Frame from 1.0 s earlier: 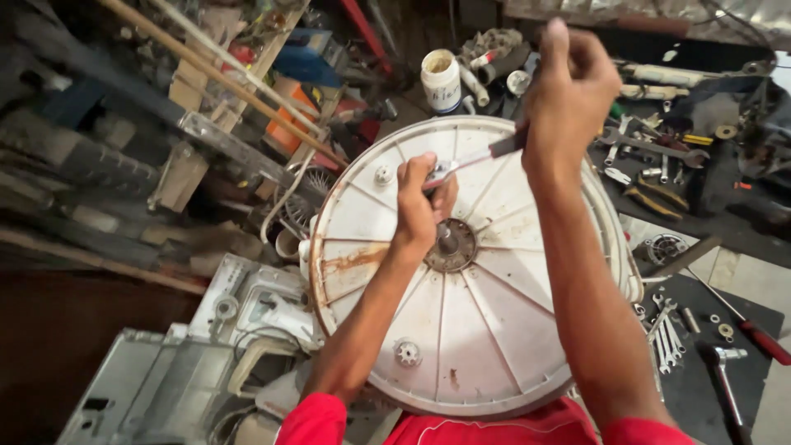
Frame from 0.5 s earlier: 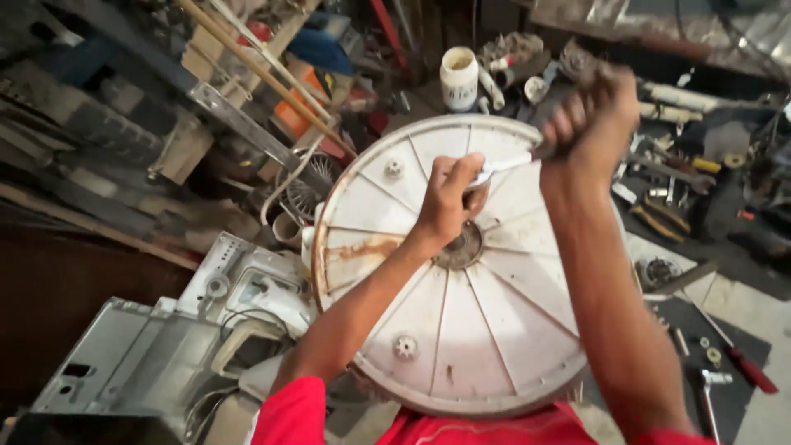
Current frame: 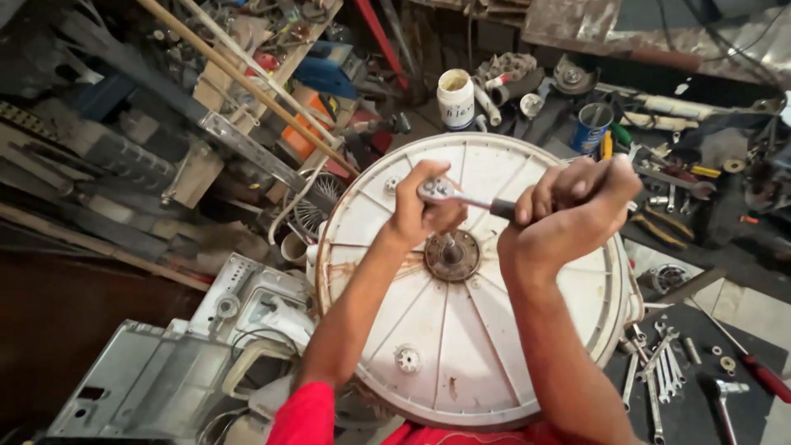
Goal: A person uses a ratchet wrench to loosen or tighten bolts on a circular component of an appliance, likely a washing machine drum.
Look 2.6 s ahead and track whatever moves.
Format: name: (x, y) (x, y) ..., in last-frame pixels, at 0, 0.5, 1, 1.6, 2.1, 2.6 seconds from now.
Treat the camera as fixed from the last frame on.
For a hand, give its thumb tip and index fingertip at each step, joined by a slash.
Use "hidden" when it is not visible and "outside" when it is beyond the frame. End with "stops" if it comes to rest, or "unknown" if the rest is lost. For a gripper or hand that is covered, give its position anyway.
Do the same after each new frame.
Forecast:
ratchet wrench with black handle: (493, 206) (483, 144) (527, 196) (496, 192) (499, 139) (472, 179)
left hand: (443, 162)/(433, 214) (412, 176)/(424, 193) (463, 157)/(466, 204) (439, 165)/(431, 210) (450, 152)/(452, 195) (435, 143)/(442, 183)
right hand: (614, 163)/(572, 210) (509, 46)/(517, 69) (641, 151)/(611, 183) (599, 112)/(587, 159) (539, 43)/(559, 84) (573, 133)/(550, 170)

